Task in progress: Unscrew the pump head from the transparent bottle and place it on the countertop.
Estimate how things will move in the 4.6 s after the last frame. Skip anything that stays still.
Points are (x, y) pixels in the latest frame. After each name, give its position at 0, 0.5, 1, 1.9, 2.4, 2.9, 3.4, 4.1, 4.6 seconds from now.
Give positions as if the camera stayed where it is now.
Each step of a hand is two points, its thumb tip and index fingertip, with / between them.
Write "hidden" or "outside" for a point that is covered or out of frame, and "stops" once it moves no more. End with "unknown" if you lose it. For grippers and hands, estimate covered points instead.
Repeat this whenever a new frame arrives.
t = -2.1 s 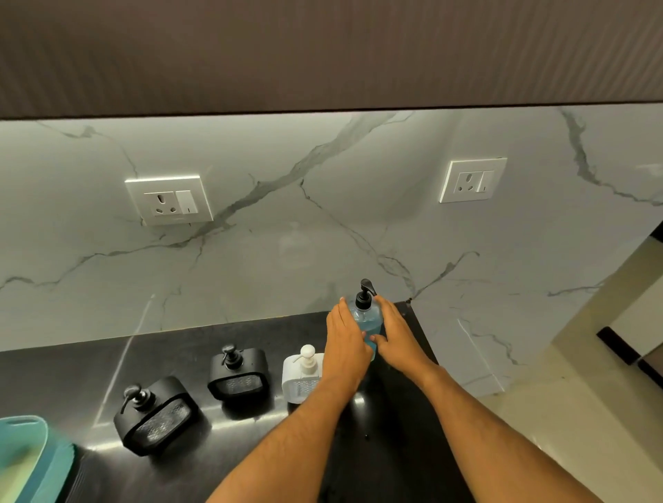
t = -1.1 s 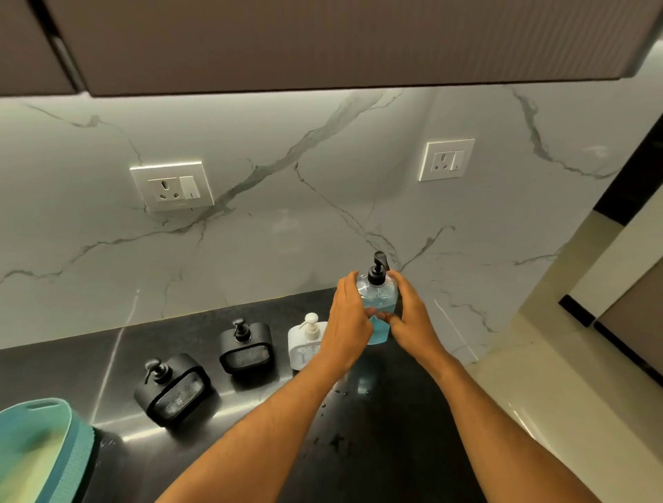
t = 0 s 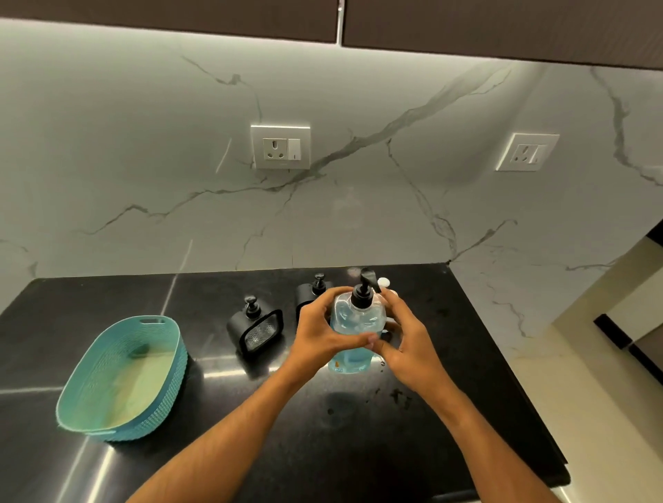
transparent bottle with blue liquid: (355, 330) (359, 329) (360, 322) (360, 321) (358, 326) (356, 332) (362, 335) (375, 331) (374, 334)
black pump head with dip tube: (362, 295) (371, 293) (372, 285) (372, 286) (372, 291) (372, 296) (378, 295) (420, 236) (439, 231)
left hand: (376, 330)/(355, 286) (381, 329)/(359, 287) (382, 323)/(358, 282) (383, 323)/(360, 281) (384, 327)/(361, 284) (381, 337)/(359, 291) (391, 337)/(366, 293) (399, 331)/(373, 295) (397, 333)/(371, 300)
right hand: (362, 338)/(375, 289) (350, 301)/(371, 285) (355, 296)/(375, 273) (364, 298)/(372, 274) (358, 299)/(371, 266) (349, 305)/(379, 259) (362, 305)/(390, 271) (405, 242)/(419, 221) (423, 238)/(437, 219)

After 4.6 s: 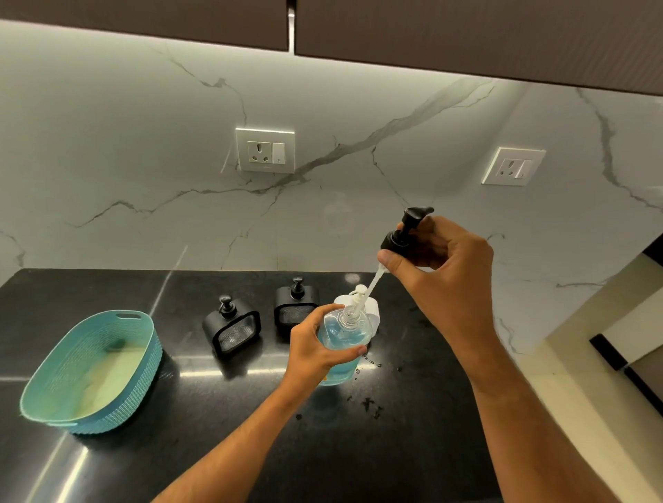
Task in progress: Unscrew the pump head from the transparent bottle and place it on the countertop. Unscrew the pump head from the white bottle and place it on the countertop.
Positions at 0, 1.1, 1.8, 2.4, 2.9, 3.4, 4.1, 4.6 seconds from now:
transparent bottle with blue liquid: (342, 341) (354, 337) (354, 339) (374, 342) (398, 338) stops
black pump head with dip tube: (398, 241) (463, 242) (474, 287) (454, 352) (445, 363) (437, 372) stops
left hand: (364, 341)/(341, 306) (376, 339)/(355, 304) (376, 341)/(355, 307) (394, 344)/(376, 310) (421, 336)/(402, 304) (422, 335)/(404, 304) (422, 341)/(401, 302) (412, 346)/(390, 304)
right hand: (382, 247)/(397, 229) (451, 247)/(469, 229) (459, 292)/(495, 270) (438, 356)/(449, 344) (432, 369)/(445, 358) (422, 380)/(432, 360) (418, 380)/(431, 356) (421, 380)/(439, 354)

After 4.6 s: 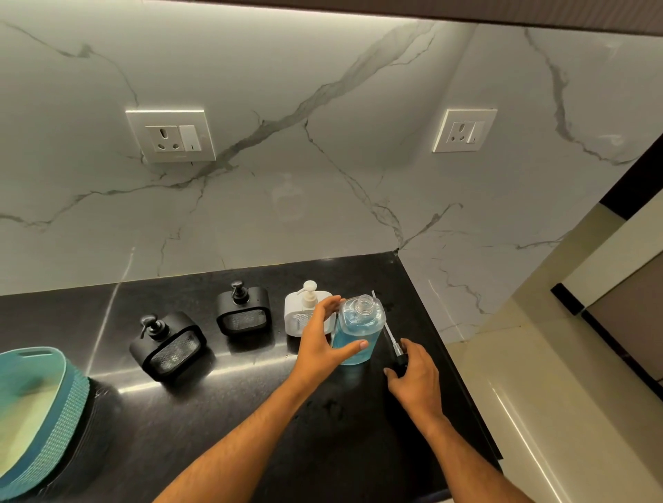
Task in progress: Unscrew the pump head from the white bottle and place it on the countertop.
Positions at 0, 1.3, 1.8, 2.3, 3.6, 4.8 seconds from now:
white square bottle: (301, 312) (301, 312) (286, 306) (284, 307) (215, 402) (223, 405)
white pump head with dip tube: (309, 294) (309, 294) (303, 298) (301, 300) (247, 369) (254, 368)
left hand: (367, 343)/(341, 299) (308, 319)/(277, 275) (307, 320)/(290, 280) (301, 318)/(297, 296) (250, 400)/(247, 368) (258, 406)/(251, 370)
right hand: (384, 371)/(401, 341) (303, 315)/(311, 267) (299, 315)/(303, 279) (297, 305)/(301, 287) (230, 396)/(239, 326) (245, 382)/(245, 324)

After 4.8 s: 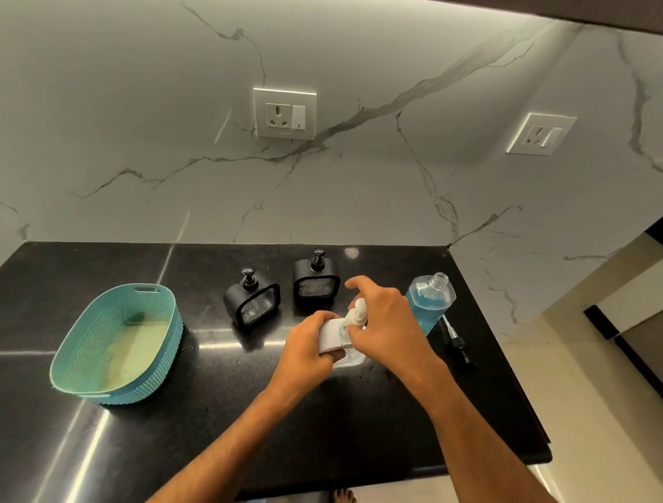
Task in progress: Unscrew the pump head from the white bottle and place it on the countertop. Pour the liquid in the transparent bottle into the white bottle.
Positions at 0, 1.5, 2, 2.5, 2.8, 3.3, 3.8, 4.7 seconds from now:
transparent bottle with blue liquid: (428, 301) (428, 301) (428, 301) (428, 301) (428, 301) (428, 301) (428, 301) (420, 315)
white square bottle: (337, 338) (323, 331) (326, 331) (327, 322) (331, 325) (336, 331) (343, 325) (354, 320)
white pump head with dip tube: (356, 315) (375, 367) (373, 369) hidden hidden hidden (376, 373) (376, 373)
left hand: (344, 354)/(341, 323) (319, 345)/(314, 316) (329, 342)/(314, 316) (340, 339)/(314, 316) (356, 348)/(320, 316) (345, 373)/(330, 296) (361, 361)/(340, 288) (371, 357)/(350, 285)
right hand: (345, 327)/(347, 278) (365, 374)/(374, 366) (357, 378)/(374, 359) (322, 366)/(359, 309) (333, 360)/(355, 304) (334, 366)/(353, 303) (412, 337)/(443, 326) (406, 325)/(430, 296)

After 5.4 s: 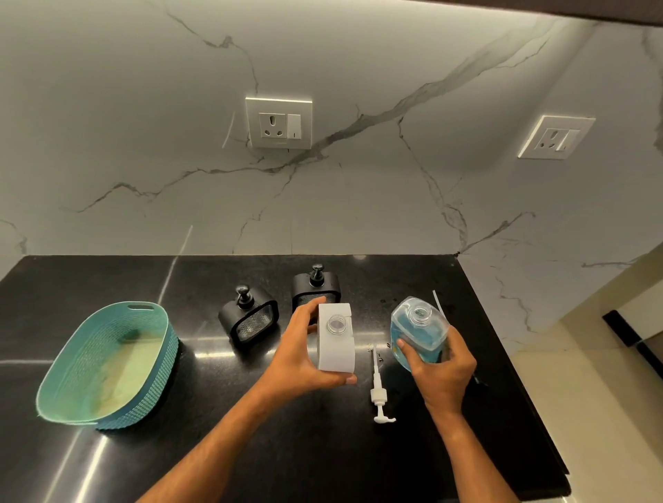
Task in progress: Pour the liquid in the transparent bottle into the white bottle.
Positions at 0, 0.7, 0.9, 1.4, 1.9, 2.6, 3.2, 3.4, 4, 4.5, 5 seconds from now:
transparent bottle with blue liquid: (417, 332) (391, 328) (392, 328) (401, 328) (405, 326) (408, 321) stops
left hand: (357, 377)/(330, 299) (352, 383)/(324, 301) (351, 382)/(323, 301) (351, 382)/(320, 299) (349, 381)/(318, 299) (349, 381)/(319, 298) stops
right hand: (398, 343)/(424, 318) (378, 341)/(408, 307) (379, 341)/(408, 305) (386, 344)/(407, 302) (391, 340)/(406, 299) (395, 335)/(406, 296) (393, 334)/(405, 295) (393, 333)/(405, 294) stops

